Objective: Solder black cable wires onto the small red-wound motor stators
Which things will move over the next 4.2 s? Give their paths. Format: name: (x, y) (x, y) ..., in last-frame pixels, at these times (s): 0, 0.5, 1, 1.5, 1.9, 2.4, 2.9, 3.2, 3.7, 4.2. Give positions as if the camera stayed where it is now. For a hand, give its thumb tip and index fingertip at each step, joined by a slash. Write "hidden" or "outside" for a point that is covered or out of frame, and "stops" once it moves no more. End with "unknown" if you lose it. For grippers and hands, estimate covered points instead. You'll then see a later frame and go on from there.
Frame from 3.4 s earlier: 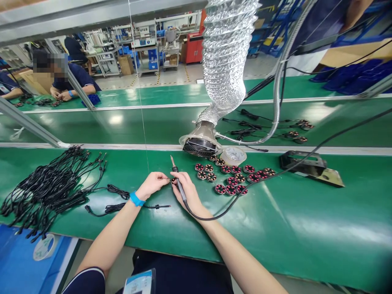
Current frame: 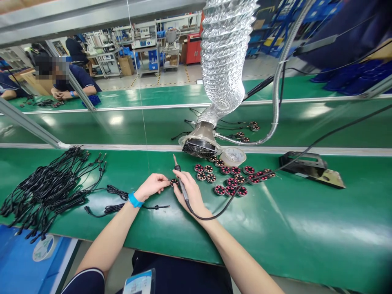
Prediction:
soldering iron: (182, 185) (177, 184) (178, 184) (177, 183) (180, 185) (188, 181) (193, 189) (196, 191) (196, 189) (184, 183)
red-wound motor stator: (175, 183) (172, 181) (173, 181) (172, 180) (169, 171) (165, 162) (161, 155) stops
red-wound motor stator: hidden hidden hidden hidden hidden hidden (189, 188) (188, 187) (187, 187) (177, 182)
bundled black cable: (114, 208) (114, 209) (114, 209) (114, 209) (116, 209) (119, 210) (122, 211) (129, 199) (120, 178) (117, 173)
left hand: (172, 184)/(169, 186) (170, 181)/(165, 184) (170, 182)/(169, 184) (171, 183)/(170, 186) (174, 179)/(170, 183) (164, 159)/(162, 164) (150, 183)/(151, 187) (126, 206)/(121, 203) (113, 181)/(110, 178) (172, 172)/(170, 181)
right hand: (177, 183)/(173, 172) (174, 185)/(168, 173) (176, 185)/(169, 173) (175, 183)/(167, 173) (177, 182)/(170, 174) (185, 178)/(180, 167) (191, 193)/(182, 177) (193, 194)/(186, 179) (192, 192)/(187, 179) (176, 186)/(175, 172)

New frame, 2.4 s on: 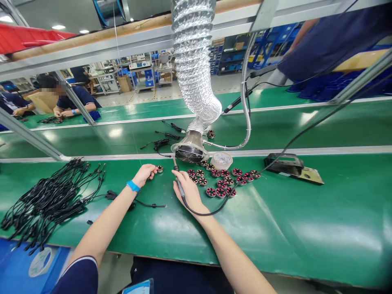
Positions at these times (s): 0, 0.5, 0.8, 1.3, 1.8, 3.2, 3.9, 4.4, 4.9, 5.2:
soldering iron: (179, 185) (184, 191) (187, 193) (188, 192) (177, 187) (176, 183) stops
red-wound motor stator: hidden (181, 190) (181, 190) (180, 190) (171, 186) stops
bundled black cable: (116, 216) (119, 217) (127, 207) (118, 186) (115, 180) stops
left hand: (159, 166)/(157, 170) (145, 187)/(146, 192) (123, 211)/(119, 209) (111, 187)/(109, 185) (165, 177)/(165, 186) (168, 187)/(165, 191) (167, 183)/(164, 187) (168, 185)/(165, 187) (166, 185)/(165, 187) (164, 196)/(161, 196)
right hand: (177, 181)/(172, 171) (183, 195)/(174, 180) (185, 196)/(178, 182) (184, 195)/(179, 182) (170, 190)/(168, 176) (170, 187)/(167, 175) stops

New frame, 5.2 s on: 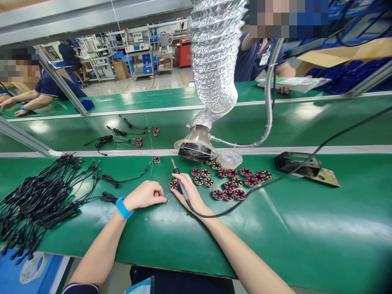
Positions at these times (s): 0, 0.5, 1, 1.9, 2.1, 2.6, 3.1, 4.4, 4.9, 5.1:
soldering iron: (182, 186) (181, 186) (185, 184) (183, 187) (182, 188) (185, 187) (197, 190) stops
left hand: (167, 200)/(162, 199) (168, 192)/(164, 191) (173, 192)/(173, 191) (173, 194)/(172, 198) (171, 193)/(169, 197) (168, 187)/(167, 190) stops
right hand: (174, 188)/(172, 175) (175, 189)/(171, 175) (174, 186)/(175, 176) (174, 187)/(173, 180) (174, 188)/(171, 181) (179, 184)/(175, 177) (186, 184)/(181, 187) stops

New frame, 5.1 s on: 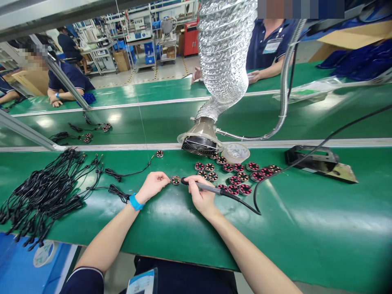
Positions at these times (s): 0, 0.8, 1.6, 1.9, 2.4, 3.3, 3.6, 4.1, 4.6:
soldering iron: (202, 186) (182, 180) (201, 187) (203, 186) (202, 185) (178, 181) (178, 181) (178, 182) (204, 187)
right hand: (190, 179)/(184, 182) (175, 178)/(171, 169) (189, 181)/(182, 185) (193, 180)/(185, 182) (192, 178)/(185, 181) (174, 180)/(168, 170) (175, 180)/(168, 172) (175, 182)/(168, 173) (194, 179)/(187, 184)

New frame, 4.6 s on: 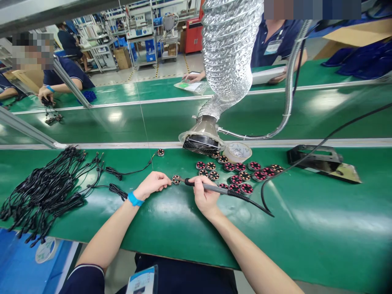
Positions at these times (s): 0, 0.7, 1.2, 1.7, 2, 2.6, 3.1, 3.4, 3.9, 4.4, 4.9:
soldering iron: (206, 186) (203, 188) (206, 187) (195, 183) (194, 183) (178, 181) (180, 183) (183, 180) (184, 180) (185, 181) (189, 180)
right hand: (196, 178)/(188, 182) (195, 180)/(186, 186) (198, 179)/(188, 184) (187, 177)/(182, 173) (187, 178)/(181, 176) (176, 181)/(169, 173) (177, 184)/(170, 175) (180, 184)/(174, 173) (180, 182)/(175, 172) (180, 184)/(177, 170) (181, 182)/(180, 169)

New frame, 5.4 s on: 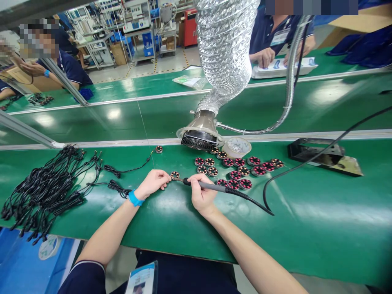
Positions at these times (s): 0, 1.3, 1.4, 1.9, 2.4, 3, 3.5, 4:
soldering iron: (205, 185) (198, 178) (196, 179) (182, 176) (183, 175) (183, 179) (180, 179) (180, 183)
right hand: (193, 179)/(188, 183) (190, 172)/(184, 171) (187, 172)/(182, 168) (177, 182)/(174, 164) (176, 179)/(174, 165) (176, 180)/(174, 167) (176, 180)/(170, 170) (177, 181)/(169, 172)

